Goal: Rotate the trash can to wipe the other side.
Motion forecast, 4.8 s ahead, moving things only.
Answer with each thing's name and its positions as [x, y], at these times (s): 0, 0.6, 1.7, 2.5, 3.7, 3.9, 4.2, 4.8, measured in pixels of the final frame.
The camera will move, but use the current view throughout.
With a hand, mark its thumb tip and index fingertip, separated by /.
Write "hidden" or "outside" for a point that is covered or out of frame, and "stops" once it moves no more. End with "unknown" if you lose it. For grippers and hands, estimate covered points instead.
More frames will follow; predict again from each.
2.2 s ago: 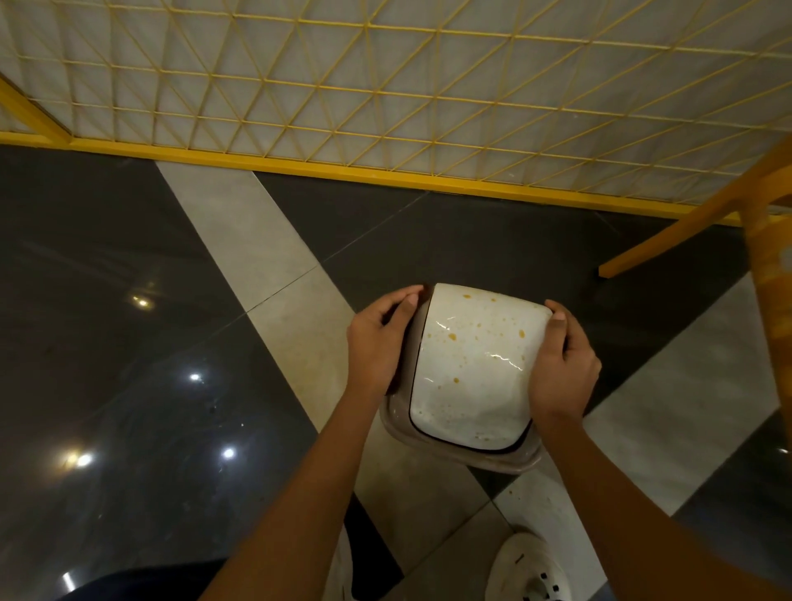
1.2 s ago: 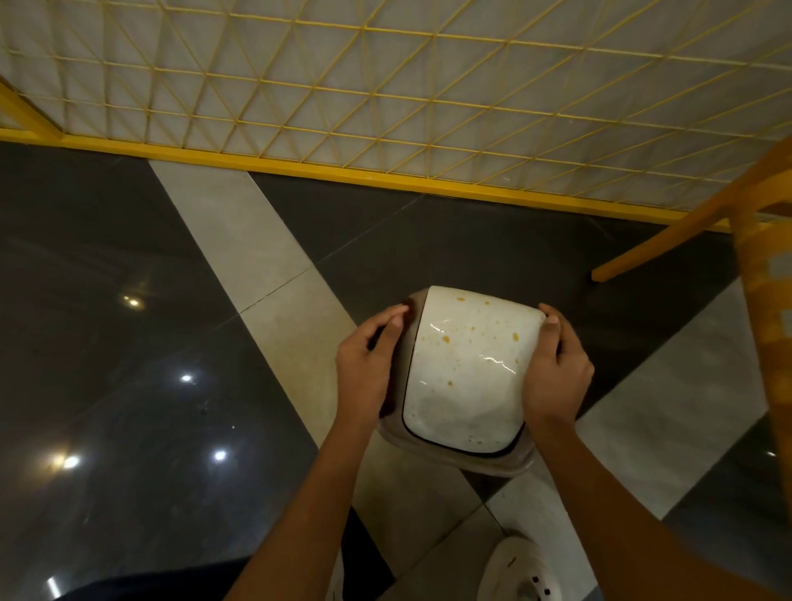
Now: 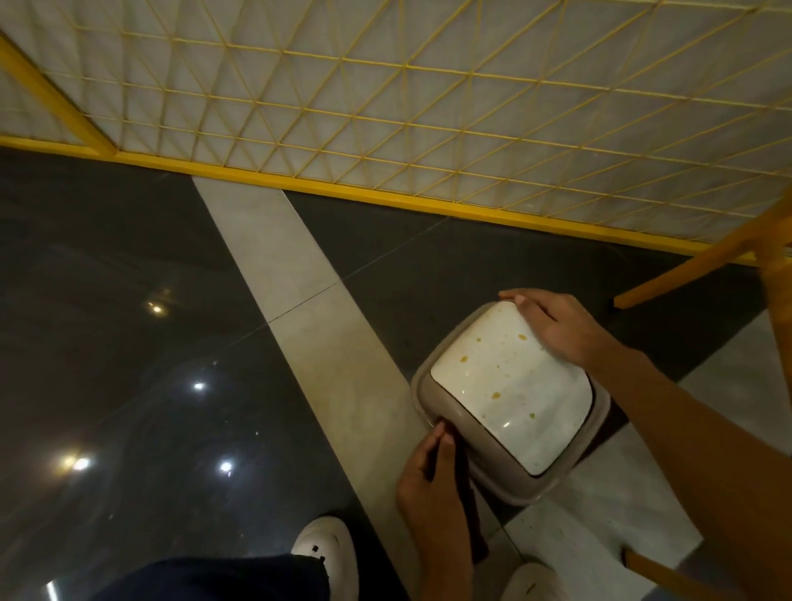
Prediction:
dark brown cloth: [462, 477] [436, 390] [463, 323] [459, 331] [415, 445] [421, 399] [418, 427] [442, 347]
left hand: [448, 437]/[446, 419] [452, 343]/[455, 328] [465, 313]/[474, 306] [464, 316]/[472, 311] [416, 398]/[425, 383] [430, 371]/[439, 359] [424, 379]/[433, 367] [446, 329]/[459, 310]
right hand: [519, 296]/[499, 294] [487, 328]/[520, 295] stops

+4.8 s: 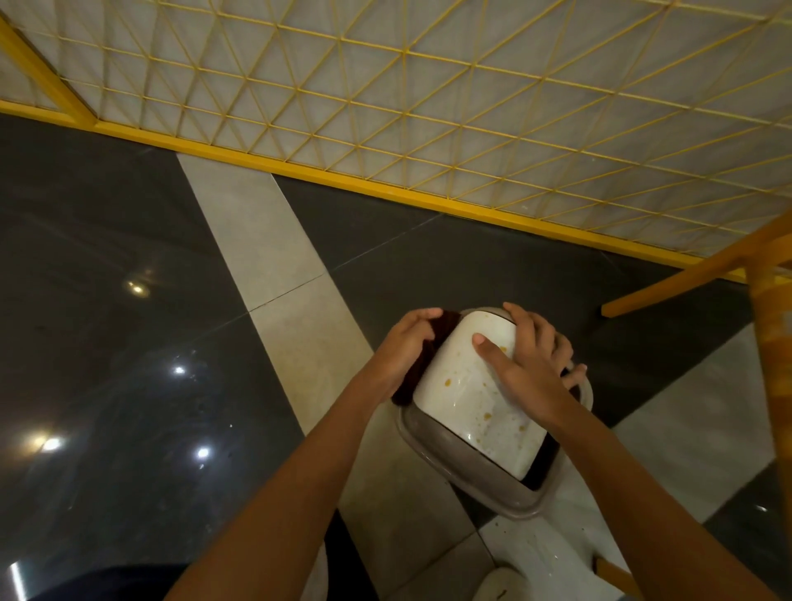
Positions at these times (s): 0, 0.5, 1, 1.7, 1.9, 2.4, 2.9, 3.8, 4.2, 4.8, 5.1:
dark brown cloth: [427, 348] [431, 347] [441, 328] [432, 345] [394, 413] [396, 437] [397, 433] [401, 410] [389, 409] [411, 390] [444, 337]
left hand: [432, 331]/[447, 312] [446, 331]/[454, 312] [449, 319]/[459, 307] [447, 325]/[458, 313] [415, 371]/[424, 353] [404, 394]/[412, 370] [402, 389]/[412, 367] [416, 368]/[424, 349] [401, 363]/[411, 340] [429, 353]/[440, 334] [457, 315]/[470, 300]

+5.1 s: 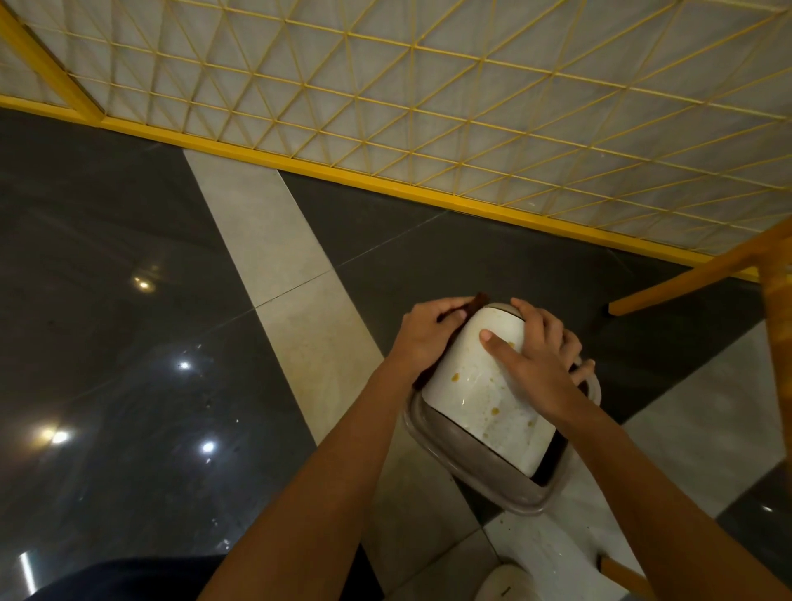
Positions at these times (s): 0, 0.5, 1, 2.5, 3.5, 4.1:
dark brown cloth: [452, 335] [485, 313] [486, 305] [428, 412] [448, 368] [461, 329]
left hand: [465, 312]/[478, 297] [481, 307]/[501, 295] [479, 302]/[499, 289] [427, 397]/[435, 369] [447, 353]/[458, 331] [460, 322]/[472, 308]

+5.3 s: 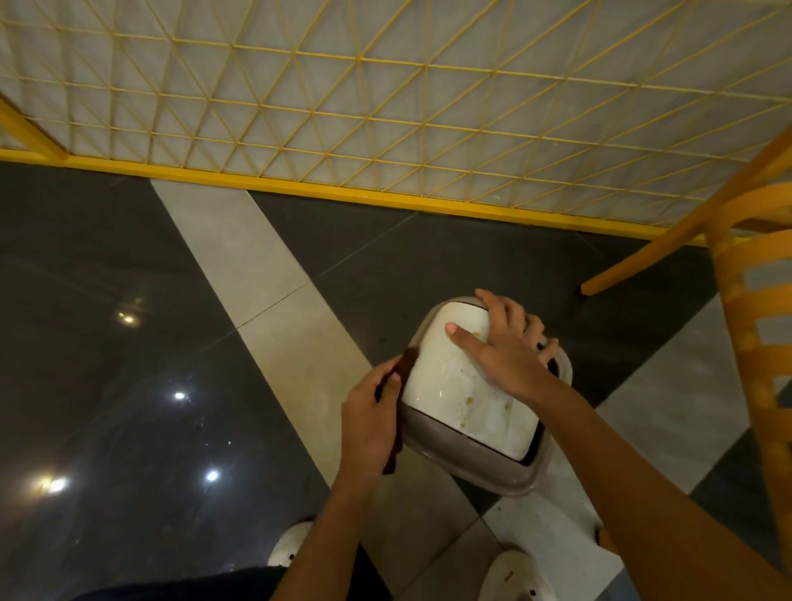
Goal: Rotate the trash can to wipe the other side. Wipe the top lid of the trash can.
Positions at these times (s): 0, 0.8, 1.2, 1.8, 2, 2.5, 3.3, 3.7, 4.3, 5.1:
small trash can with white swing lid: [479, 392] [455, 351] [456, 354] [456, 354] [456, 350] [460, 358] stops
dark brown cloth: [398, 397] [423, 252] [472, 231] [465, 272] [529, 323] [502, 438] [475, 437] [430, 436] [448, 434] [503, 417]
left hand: [394, 371]/[399, 349] [416, 256]/[430, 238] [471, 219]/[477, 200] [449, 228]/[459, 198] [432, 252]/[442, 241] [430, 279]/[426, 273] [431, 294]/[429, 267] stops
right hand: [450, 321]/[478, 286] [500, 298]/[537, 292] [447, 274]/[494, 210] [497, 271]/[490, 230] [571, 313]/[568, 262] [532, 433]/[548, 399] [460, 432]/[479, 411] [393, 453]/[404, 414] [420, 482]/[429, 421] [497, 431]/[516, 397]

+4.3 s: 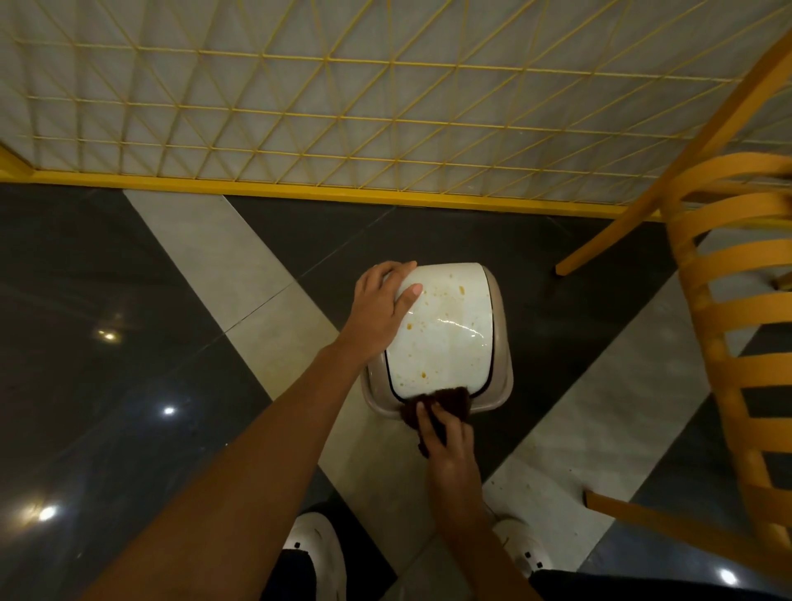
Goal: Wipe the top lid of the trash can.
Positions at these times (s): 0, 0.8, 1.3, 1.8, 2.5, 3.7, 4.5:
dark brown cloth: [437, 413] [486, 390] [469, 300] [470, 295] [458, 292] [441, 297] [460, 290]
left hand: [414, 283]/[411, 260] [414, 283]/[411, 259] [414, 284]/[411, 259] [413, 284]/[409, 260] [416, 284]/[403, 261] [389, 250]/[394, 249] [389, 263]/[390, 248]
right hand: [414, 460]/[419, 401] [482, 404]/[496, 370] [481, 271]/[483, 252] [464, 272]/[448, 258] [446, 271]/[421, 259] [432, 290]/[397, 271] [464, 284]/[441, 257]

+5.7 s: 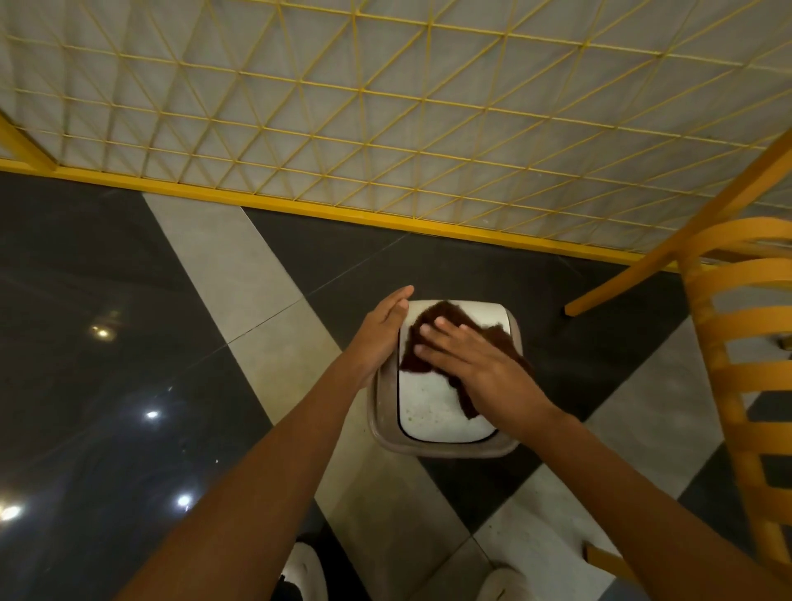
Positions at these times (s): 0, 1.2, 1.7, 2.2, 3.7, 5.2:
dark brown cloth: [453, 349] [467, 333] [466, 332] [471, 329] [444, 353] [467, 381]
left hand: [407, 299]/[415, 285] [404, 298]/[412, 284] [404, 297]/[411, 284] [404, 297]/[412, 284] [450, 354]/[455, 333] [467, 399]/[500, 383]
right hand: [452, 389]/[419, 334] [465, 330]/[447, 289] [458, 332]/[454, 285] [440, 342]/[452, 286] [491, 305]/[471, 298] [489, 307]/[469, 301]

